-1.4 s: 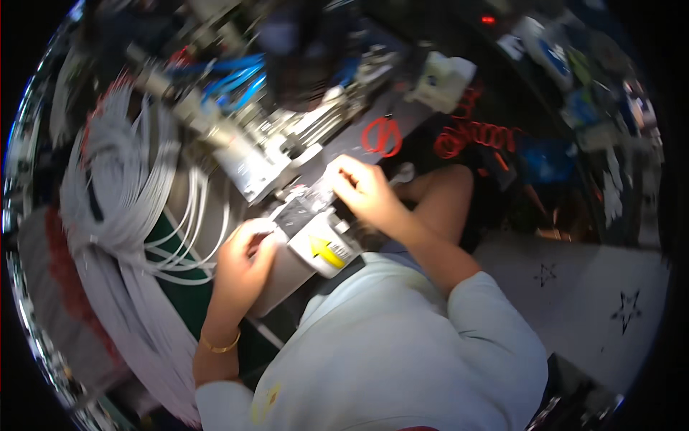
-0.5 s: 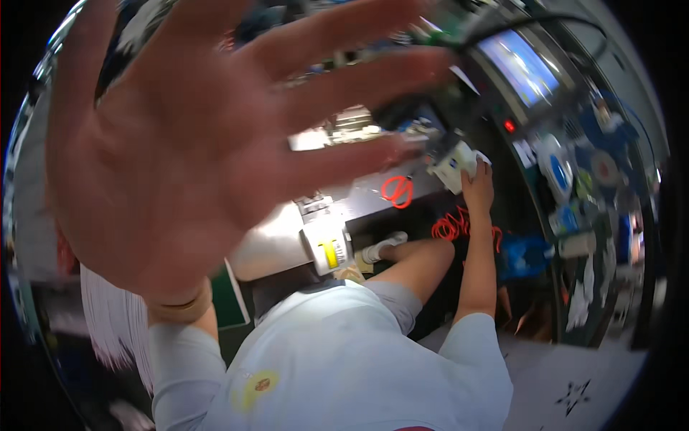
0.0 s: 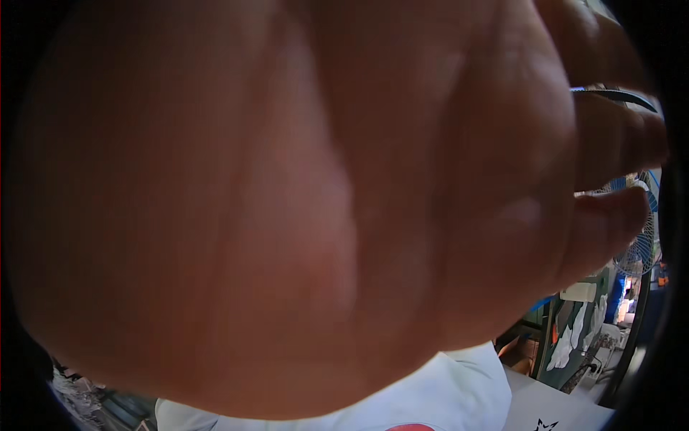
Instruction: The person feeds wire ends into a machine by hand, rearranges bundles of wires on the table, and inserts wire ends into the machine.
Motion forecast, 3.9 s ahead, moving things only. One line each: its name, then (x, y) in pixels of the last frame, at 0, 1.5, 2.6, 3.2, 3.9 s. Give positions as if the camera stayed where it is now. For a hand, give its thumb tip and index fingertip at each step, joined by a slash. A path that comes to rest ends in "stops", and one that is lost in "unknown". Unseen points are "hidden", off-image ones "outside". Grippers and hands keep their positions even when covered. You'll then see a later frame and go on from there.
right hand: (552, 196)/(561, 194) outside (553, 423)/(536, 430) (521, 415)/(512, 406) outside

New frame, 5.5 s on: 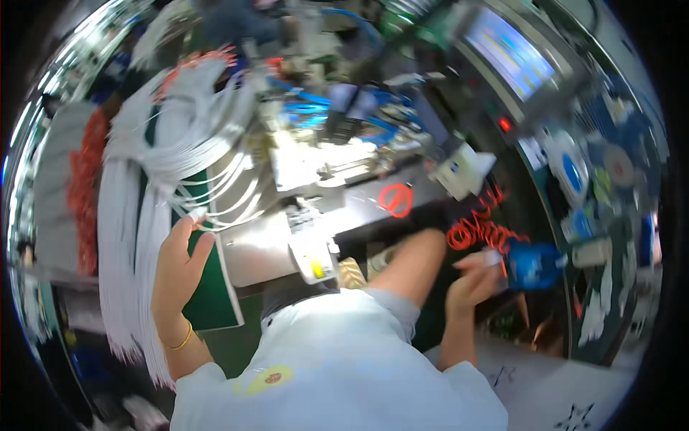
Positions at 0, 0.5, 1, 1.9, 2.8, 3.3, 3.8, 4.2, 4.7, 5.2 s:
white wire bundle with red connectors: (157, 176) (157, 176) (180, 194) (142, 253) (148, 208) (167, 157) (157, 179) (150, 191) stops
short white wire with red connector: hidden hidden hidden hidden hidden hidden hidden (220, 150) (204, 192) (260, 228)
left hand: (207, 235)/(203, 218) (135, 164)/(135, 149) (158, 246)/(161, 242) (201, 291)/(168, 275) (177, 174)/(162, 159) (185, 128)/(176, 117) (181, 123)/(175, 121) (225, 154)/(217, 157) (207, 166)/(199, 158) (245, 239)/(235, 228)
right hand: (474, 263)/(468, 258) (217, 168)/(225, 167) (198, 140)/(214, 138) (158, 265)/(144, 240) (246, 343)/(233, 326) (209, 337)/(219, 321) (226, 316)/(206, 301) (285, 287)/(274, 279) (323, 241)/(321, 218) (311, 224)/(309, 187)

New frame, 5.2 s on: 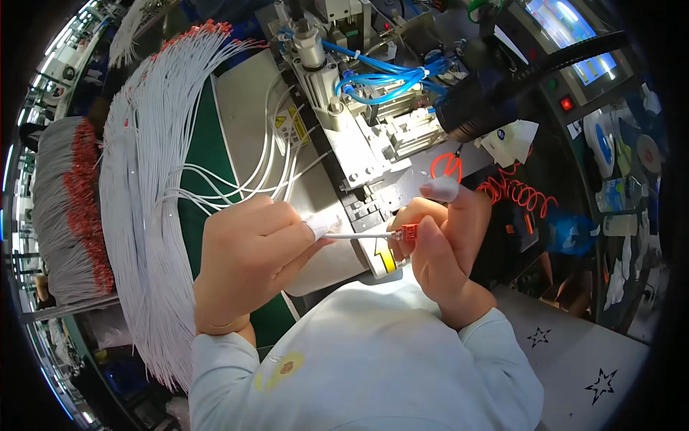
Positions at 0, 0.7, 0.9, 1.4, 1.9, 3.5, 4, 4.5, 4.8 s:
white wire bundle with stripped ends: hidden hidden hidden hidden (129, 205) hidden hidden hidden (129, 131)
left hand: (323, 248)/(310, 239) (312, 254)/(324, 229) (324, 257)/(301, 253) (72, 222)/(76, 215) (129, 197)/(122, 205) unknown
right hand: (421, 225)/(416, 179) (423, 237)/(433, 188) (431, 232)/(426, 176) (367, 255)/(357, 254) (376, 239)/(370, 228) outside outside (333, 429)/(275, 408) (389, 298)/(372, 275)

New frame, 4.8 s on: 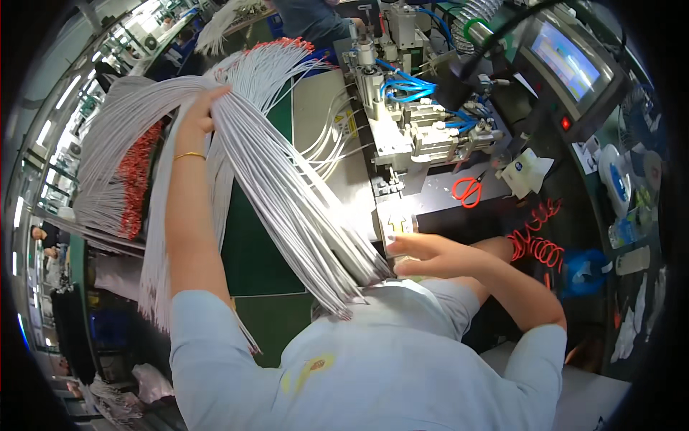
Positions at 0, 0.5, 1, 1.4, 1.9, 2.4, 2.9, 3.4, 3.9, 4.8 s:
white wire bundle with stripped ends: (215, 97) (241, 114) (235, 122) (241, 126) (236, 123) (234, 104) (234, 104) (234, 104) (234, 104) (237, 123)
left hand: (224, 82)/(229, 84) (269, 167)/(273, 166) (237, 177)/(252, 180) (240, 162)/(249, 166) (255, 177)/(257, 180) (185, 156)/(160, 151) (191, 150)/(170, 140) (210, 142)/(194, 137) (206, 124)/(199, 125) (233, 179)/(241, 185)
right hand: (395, 266)/(386, 250) (316, 228)/(324, 214) (358, 198)/(355, 191) (362, 267)/(367, 262) (347, 259)/(336, 263) (406, 266)/(404, 272) (424, 227)/(421, 229) (432, 216)/(431, 218) (404, 222)/(403, 221) (366, 248)/(363, 202)

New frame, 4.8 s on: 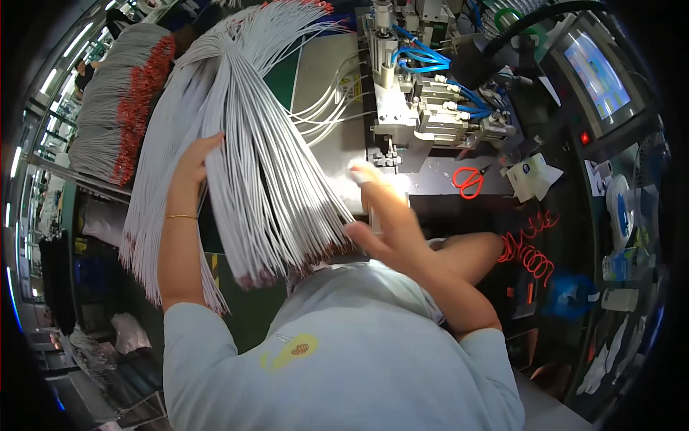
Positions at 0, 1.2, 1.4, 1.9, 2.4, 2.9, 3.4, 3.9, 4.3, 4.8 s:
single white wire: hidden (292, 145) (299, 134) (311, 119) (312, 110) (311, 110) (315, 103) (315, 104) (307, 112) (314, 116)
left hand: (224, 131)/(232, 138) (340, 216)/(332, 200) (369, 196)/(359, 187) (372, 182)/(366, 178) (379, 171)/(374, 170) (378, 178)/(377, 176) (382, 171)/(383, 170) (383, 166)/(381, 171) (369, 169)/(366, 163) (383, 190)/(392, 171)
right hand: (347, 222)/(353, 171) (415, 174)/(418, 144) (415, 175)/(419, 153) (419, 168)/(420, 163) (392, 174)/(395, 169) (391, 174)/(393, 169) (391, 171)/(393, 167) (397, 163)/(395, 163) (410, 168)/(409, 173) (408, 164)/(409, 170)

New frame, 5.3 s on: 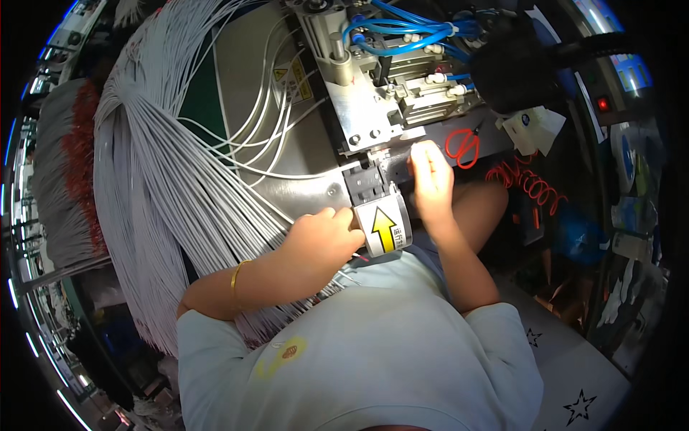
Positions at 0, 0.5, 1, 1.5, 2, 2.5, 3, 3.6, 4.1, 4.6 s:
single white wire: (264, 203) (247, 183) (248, 187) (250, 183) (249, 183) (247, 183) (249, 181) (243, 166) stops
left hand: (355, 243)/(361, 221) (356, 188)/(355, 189) (360, 194)/(360, 193) (358, 193)/(358, 191) (359, 190)/(354, 188) (345, 191)/(344, 177) (369, 202)/(371, 184) (362, 193)/(358, 189) stops
right hand: (407, 153)/(403, 160) (373, 182)/(374, 174) (375, 188)/(375, 181) (373, 188)/(374, 184) (375, 180)/(375, 175) (388, 166)/(389, 171) (389, 169)/(391, 172) (374, 182)/(378, 177) (377, 185)/(376, 180) (381, 188)/(382, 178)

